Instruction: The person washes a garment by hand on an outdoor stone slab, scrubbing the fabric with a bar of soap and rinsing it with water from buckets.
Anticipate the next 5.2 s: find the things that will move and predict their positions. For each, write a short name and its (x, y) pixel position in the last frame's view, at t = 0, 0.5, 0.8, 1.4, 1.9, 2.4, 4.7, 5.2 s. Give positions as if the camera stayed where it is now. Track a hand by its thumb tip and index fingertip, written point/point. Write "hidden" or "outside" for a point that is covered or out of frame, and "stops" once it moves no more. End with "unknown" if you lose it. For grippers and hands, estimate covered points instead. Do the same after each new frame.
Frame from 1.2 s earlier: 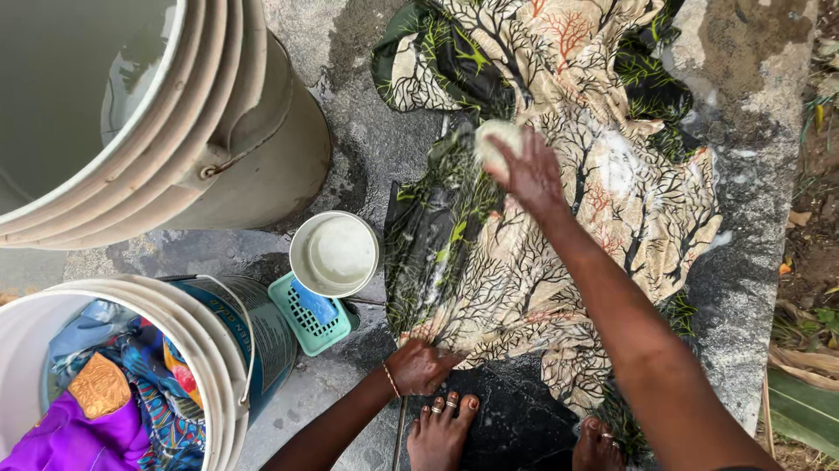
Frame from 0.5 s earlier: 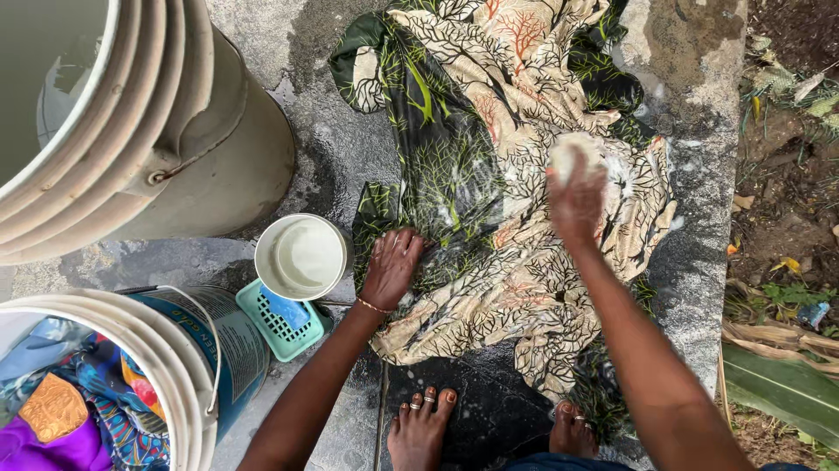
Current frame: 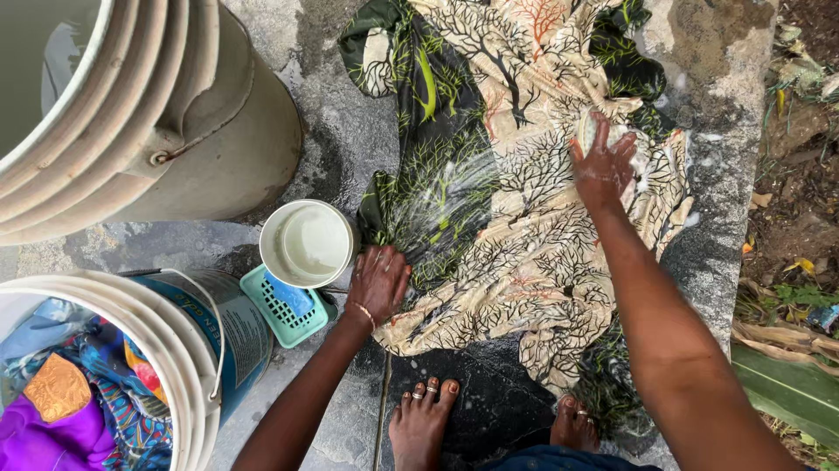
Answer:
cream and dark green tree-print garment: (524, 190) (531, 195) (540, 192) (541, 194) (537, 197) (526, 198) (531, 206) (533, 199)
white oval scrub brush with blue bristles: (596, 137) (549, 111) (401, 222) (438, 195) (431, 240) (487, 220) (562, 158) (550, 94)
left hand: (409, 272)/(399, 259) (408, 284)/(396, 281) (410, 284)/(403, 274) (408, 286)/(400, 281) (406, 287)/(398, 278) (484, 279)/(467, 258) (384, 303)/(397, 295) (383, 304)/(397, 298)
right hand: (561, 140)/(590, 114) (507, 120)/(524, 90) (405, 231)/(392, 206) (445, 215)/(427, 182) (434, 245)/(449, 210) (490, 241)/(496, 203) (536, 172)/(562, 141) (508, 127)/(526, 91)

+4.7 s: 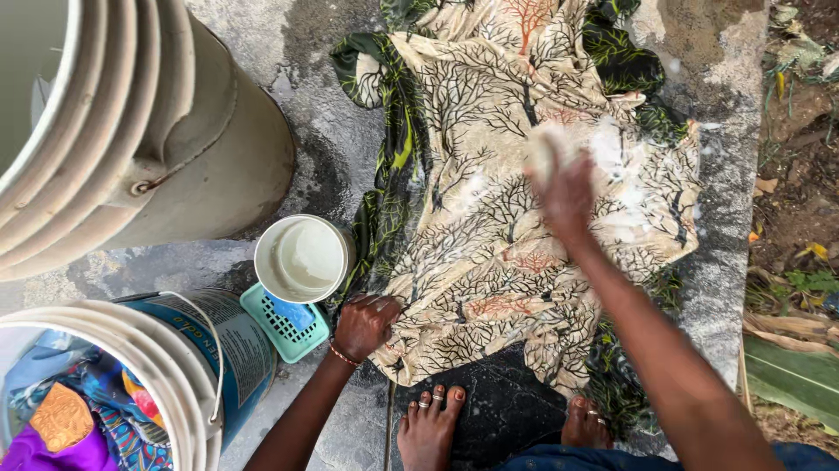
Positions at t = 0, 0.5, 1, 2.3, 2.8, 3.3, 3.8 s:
cream and dark green tree-print garment: (524, 203) (526, 196) (532, 208) (533, 207) (531, 206) (523, 208) (545, 202)
white oval scrub brush with blue bristles: (551, 152) (531, 88) (478, 102) (436, 131) (566, 111) (571, 165) (493, 246)
left hand: (382, 316)/(395, 307) (381, 318)/(394, 311) (406, 336)/(413, 340) (412, 342)/(414, 342) (401, 339)/(411, 339) (402, 334)/(406, 337) (306, 219)/(309, 217)
right hand: (526, 169)/(550, 134) (491, 126)/(506, 87) (453, 110)/(459, 66) (426, 162)/(431, 123) (532, 137)/(555, 104) (539, 189)/(559, 155) (504, 242)/(489, 230)

